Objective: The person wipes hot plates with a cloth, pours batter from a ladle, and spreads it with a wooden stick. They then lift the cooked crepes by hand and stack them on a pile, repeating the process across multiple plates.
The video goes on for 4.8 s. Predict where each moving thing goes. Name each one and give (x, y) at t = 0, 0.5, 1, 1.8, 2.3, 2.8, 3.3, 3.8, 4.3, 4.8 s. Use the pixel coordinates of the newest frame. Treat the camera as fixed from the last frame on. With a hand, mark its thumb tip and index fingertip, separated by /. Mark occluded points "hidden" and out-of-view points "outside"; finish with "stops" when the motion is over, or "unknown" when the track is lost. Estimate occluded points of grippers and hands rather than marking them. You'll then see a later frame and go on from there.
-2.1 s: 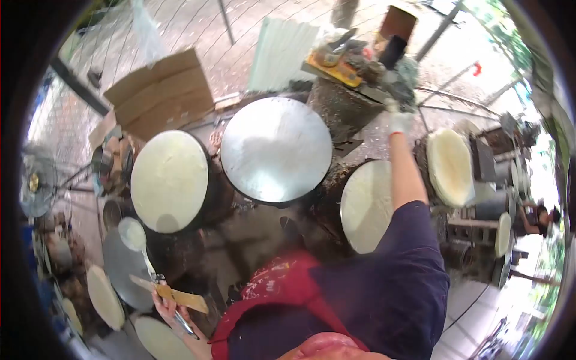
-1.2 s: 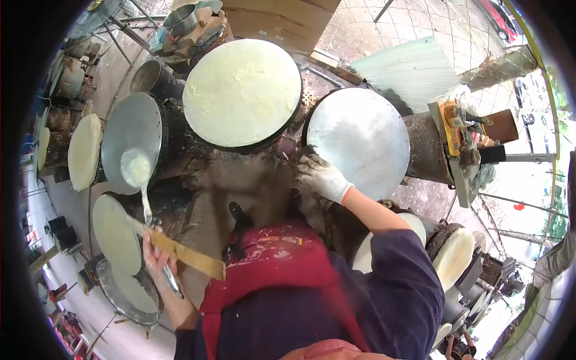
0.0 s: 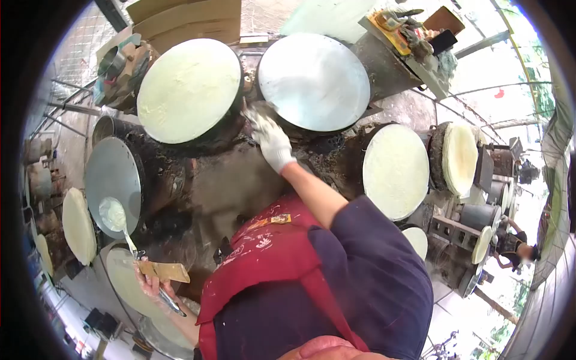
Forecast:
metal ladle: (131, 243) (149, 273) (144, 287) (145, 328) (156, 335) (151, 331) (133, 321) (151, 340) (133, 312) (152, 215)
flat wooden stick: (162, 270) (182, 293) (178, 301) (166, 324) (170, 327) (159, 322) (151, 324) (174, 341) (156, 319) (182, 258)
dirty wiping cloth: (258, 114) (255, 89) (367, 70) (124, 134) (112, 229) (109, 236) (108, 133) (133, 230) (172, 207) (451, 82)
left hand: (154, 278)/(137, 266) (166, 300)/(163, 287) (158, 308)/(158, 300) (155, 337)/(154, 332) (168, 343)/(163, 333) (160, 339)/(154, 331) (144, 332)/(142, 324) (163, 350)/(162, 346) (145, 324)/(146, 318) (179, 263)/(154, 246)
right hand: (260, 136)/(261, 120) (273, 93)/(259, 95) (363, 75)/(360, 64) (125, 151)/(117, 141) (109, 229)/(110, 231) (106, 234)/(109, 237) (111, 139)/(106, 136) (141, 248)/(134, 240) (173, 218)/(165, 190) (458, 83)/(463, 81)

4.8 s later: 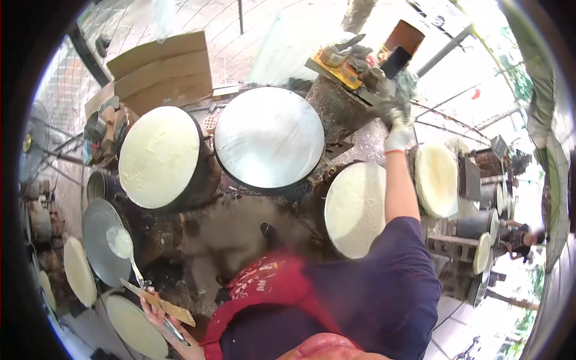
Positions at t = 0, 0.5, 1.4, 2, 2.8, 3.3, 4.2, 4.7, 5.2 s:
metal ladle: (136, 270) (146, 300) outside outside outside outside (73, 279) (78, 255) (81, 290)
flat wooden stick: (160, 303) (181, 314) outside (171, 359) outside outside (106, 227) (100, 229) (96, 238)
dirty wiping cloth: (392, 112) (388, 98) hidden hidden hidden hidden hidden hidden hidden
left hand: (158, 307)/(139, 293) (154, 319)/(161, 312) outside outside outside outside (77, 285)/(84, 286) (87, 262)/(87, 264) (91, 297)/(93, 296)
right hand: (397, 111)/(404, 106) (349, 118)/(354, 114) outside outside outside outside (128, 248)/(125, 237) (111, 242)/(113, 234) (107, 247)/(110, 241)

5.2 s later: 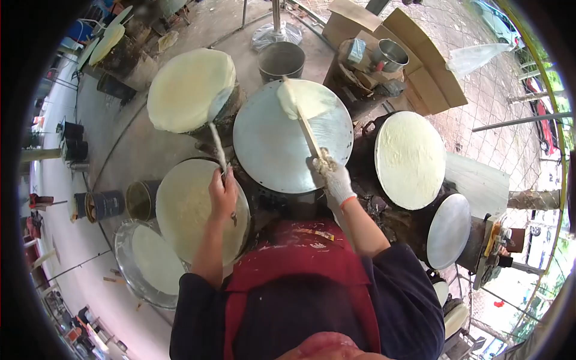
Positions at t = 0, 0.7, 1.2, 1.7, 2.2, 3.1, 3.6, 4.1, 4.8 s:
metal ladle: (217, 142) (206, 209) (220, 214) (228, 215) (241, 168) (191, 231) (210, 249) (252, 243) (269, 223)
flat wooden stick: (308, 133) (310, 131) (295, 130) (307, 106) (296, 125) (281, 182) (316, 164) (339, 139) (317, 134)
left hand: (229, 171)/(232, 173) (224, 219)/(230, 220) (238, 224)/(245, 229) (243, 224)/(251, 229) (245, 184)/(238, 186) (207, 251)/(210, 254) (226, 264)/(231, 266) (272, 260)/(276, 264) (287, 245)/(290, 249)
right hand: (320, 162)/(321, 159) (324, 150)/(321, 147) (331, 144)/(325, 136) (336, 119)/(329, 115) (333, 126)/(328, 126) (279, 197)/(284, 198) (326, 189)/(331, 193) (352, 165)/(353, 168) (342, 157)/(340, 141)

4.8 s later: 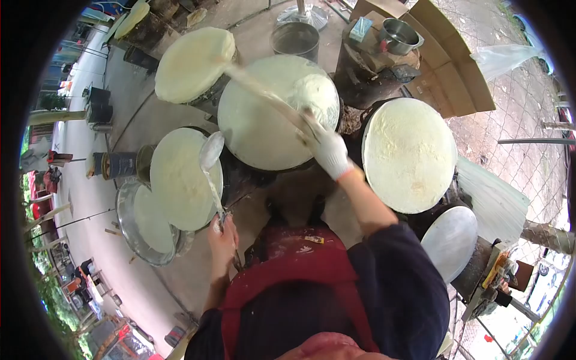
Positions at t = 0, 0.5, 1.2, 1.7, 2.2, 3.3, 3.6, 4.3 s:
metal ladle: (214, 191) (256, 104) (257, 135) (392, 211) (463, 284) (460, 218) (454, 228) (441, 235)
flat wooden stick: (284, 108) (333, 131) (280, 152) (403, 233) (450, 294) (454, 269) (462, 273) (455, 267)
left hand: (228, 216)/(232, 221) (263, 116)/(263, 125) (262, 138)/(268, 142) (368, 210)/(368, 229) (460, 287)/(454, 288) (449, 229)/(444, 231) (443, 241)/(438, 243) (430, 249)/(425, 252)
right hand: (309, 134)/(311, 117) (341, 160)/(340, 156) (285, 182)/(284, 178) (379, 265)/(382, 254) (427, 305)/(432, 303) (441, 283)/(441, 277) (447, 290)/(449, 284) (449, 287)/(450, 281)

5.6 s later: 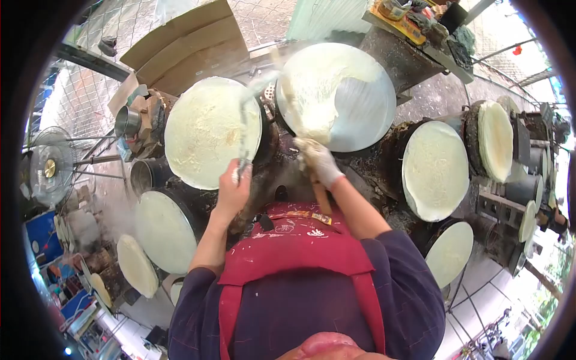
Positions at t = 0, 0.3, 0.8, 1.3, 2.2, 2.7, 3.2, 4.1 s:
metal ladle: (244, 130) (205, 161) (224, 175) (265, 180) (266, 167) (295, 144) (334, 77) (316, 121)
flat wooden stick: (300, 135) (330, 146) (362, 132) (359, 133) (396, 128) (387, 133) (391, 135) (385, 153)
left hand: (248, 168)/(247, 166) (214, 186)/(215, 191) (239, 202)/(241, 206) (280, 207)/(282, 212) (284, 197)/(285, 202) (309, 170)/(308, 176) (337, 87)/(336, 92) (309, 124)/(315, 127)
right hand: (300, 143)/(297, 144) (323, 152)/(324, 156) (361, 150)/(358, 156) (375, 161)/(376, 157) (397, 138)/(393, 133) (400, 152)/(394, 150) (398, 154)/(394, 148) (382, 165)/(377, 159)

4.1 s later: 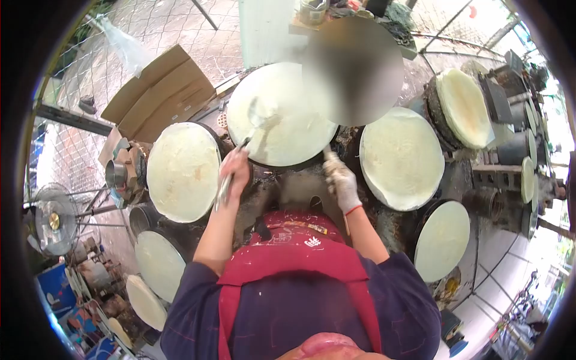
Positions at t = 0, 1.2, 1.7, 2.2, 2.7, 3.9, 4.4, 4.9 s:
metal ladle: (245, 144) (211, 225) (163, 292) (184, 338) (210, 352) outside outside outside
flat wooden stick: (329, 155) (414, 93) (161, 123) (147, 213) (140, 205) (230, 358) (228, 357) (134, 359)
large round crepe: (401, 158) (426, 131) (248, 59) (184, 168) (181, 165) (205, 333) (204, 334) (153, 354)
large round crepe: (184, 172) (184, 172) (184, 172) (188, 173) (191, 174) (205, 332) (204, 334) (152, 351)
large round crepe: (197, 329) (197, 329) (197, 329) (197, 329) (197, 329) hidden hidden (152, 344)
left hand: (241, 148)/(244, 150) (208, 245)/(219, 243) (171, 302)/(175, 300) (192, 345)/(192, 340) (222, 358)/(216, 353) outside outside outside
right hand: (327, 166)/(325, 162) (444, 128)/(443, 114) (187, 120)/(185, 114) (160, 209)/(157, 203) (155, 197)/(154, 191) (227, 351)/(220, 352) (224, 352)/(217, 353) outside/(134, 358)

